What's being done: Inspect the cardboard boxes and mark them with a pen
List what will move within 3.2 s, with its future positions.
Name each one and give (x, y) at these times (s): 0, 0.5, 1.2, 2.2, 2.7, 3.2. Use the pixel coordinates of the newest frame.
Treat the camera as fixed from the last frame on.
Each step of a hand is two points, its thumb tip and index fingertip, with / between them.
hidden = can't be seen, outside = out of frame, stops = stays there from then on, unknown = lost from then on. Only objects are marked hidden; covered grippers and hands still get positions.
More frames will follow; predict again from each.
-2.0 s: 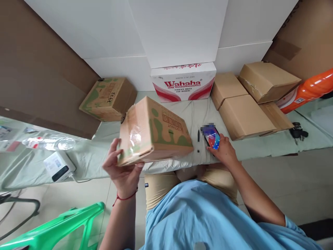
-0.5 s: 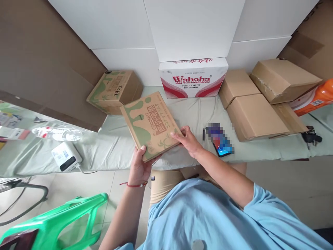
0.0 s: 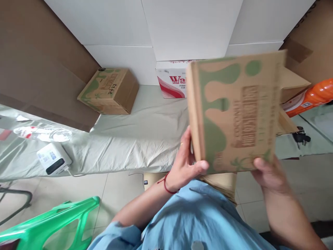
green-printed coconut cardboard box: (234, 113) (262, 85) (261, 79) (250, 73) stops
right hand: (253, 154)/(242, 132) (283, 100)/(274, 90) (270, 99)/(281, 95) (244, 89)/(267, 67) (240, 103)/(249, 87) (226, 144)/(224, 143)

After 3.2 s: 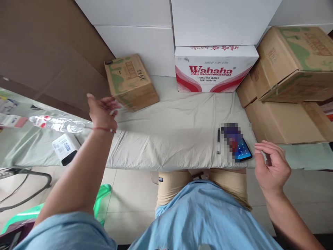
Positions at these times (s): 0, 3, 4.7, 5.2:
coconut cardboard box marked 2422: hidden (182, 146) (167, 160) (164, 167)
right hand: (255, 150)/(253, 149) (229, 156)/(211, 149) (219, 181)/(219, 170) (219, 202)/(216, 206)

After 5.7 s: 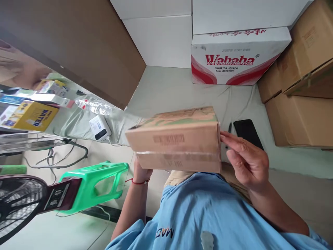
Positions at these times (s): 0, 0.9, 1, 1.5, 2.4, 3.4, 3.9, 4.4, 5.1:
coconut cardboard box marked 2422: (176, 141) (185, 129) (185, 128) (205, 120) (187, 139) (173, 130) (165, 138) (182, 146) (205, 145)
marker pen: (229, 129) (229, 129) (229, 129) (229, 129) (229, 129) (229, 129) (229, 129) (215, 134) (196, 94)
left hand: (142, 147)/(148, 146) (141, 153)/(147, 140) (139, 148)/(148, 135) (180, 161)/(179, 123) (147, 148)/(155, 142) (151, 146)/(161, 139) (135, 156)/(145, 144) (159, 163)/(167, 157) (184, 156)/(181, 144)
right hand: (225, 152)/(222, 137) (238, 134)/(228, 121) (242, 130)/(225, 121) (258, 127)/(245, 126) (229, 173)/(224, 156) (183, 179)/(169, 166) (226, 140)/(218, 137) (225, 129)/(223, 130) (180, 103)/(181, 103)

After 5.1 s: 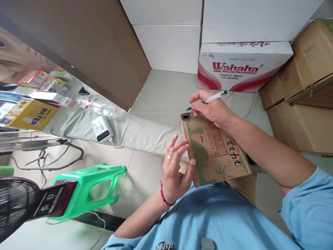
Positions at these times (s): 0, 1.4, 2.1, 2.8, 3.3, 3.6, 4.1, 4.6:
coconut cardboard box marked 2422: (214, 149) (213, 143) (213, 144) (213, 144) (213, 145) (213, 145) (214, 146) (202, 148)
marker pen: (208, 99) (200, 109) (203, 106) (205, 105) (208, 106) (226, 96) (234, 121) (221, 126)
left hand: (193, 159)/(191, 147) (211, 156)/(216, 142) (211, 157)/(216, 142) (211, 157)/(216, 142) (210, 156)/(215, 142) (211, 157)/(216, 142) (194, 156)/(197, 143) (174, 173)/(187, 173)
right hand: (189, 107)/(191, 107) (187, 115)/(189, 119) (190, 108)/(191, 112) (192, 109)/(194, 112) (193, 114)/(196, 115) (207, 89)/(203, 93) (234, 119)/(228, 114) (228, 150)/(219, 136)

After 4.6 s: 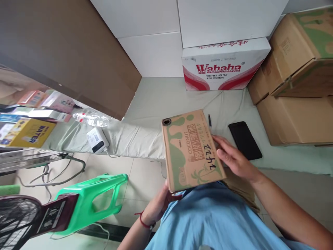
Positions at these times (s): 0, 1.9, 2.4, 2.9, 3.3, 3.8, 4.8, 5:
green-printed coconut cardboard box: (303, 56) (303, 56) (303, 56) (314, 58) (311, 58) (324, 54) stops
coconut cardboard box marked 2422: (193, 150) hidden (137, 84) stops
right hand: (215, 150)/(208, 136) (205, 162)/(194, 152) (213, 158)/(208, 144) outside outside outside (274, 144)/(287, 137) outside

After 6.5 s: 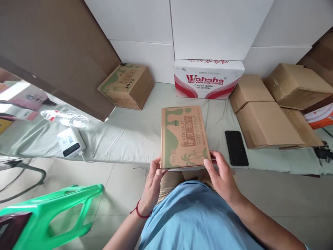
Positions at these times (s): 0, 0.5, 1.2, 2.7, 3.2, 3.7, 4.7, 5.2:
green-printed coconut cardboard box: (184, 137) (189, 137) (189, 137) (189, 135) (189, 134) (178, 137) (173, 138) (193, 135)
marker pen: hidden hidden hidden (220, 138) (234, 145) (229, 151) (210, 173) (237, 143)
left hand: (158, 168)/(165, 158) (152, 161)/(160, 164) (157, 161)/(164, 163) (166, 153)/(171, 140) (181, 177)/(175, 150) (173, 174)/(179, 163) (147, 162)/(168, 160) (137, 182)/(161, 158)
right hand: (205, 160)/(205, 153) (205, 131)/(205, 130) unknown

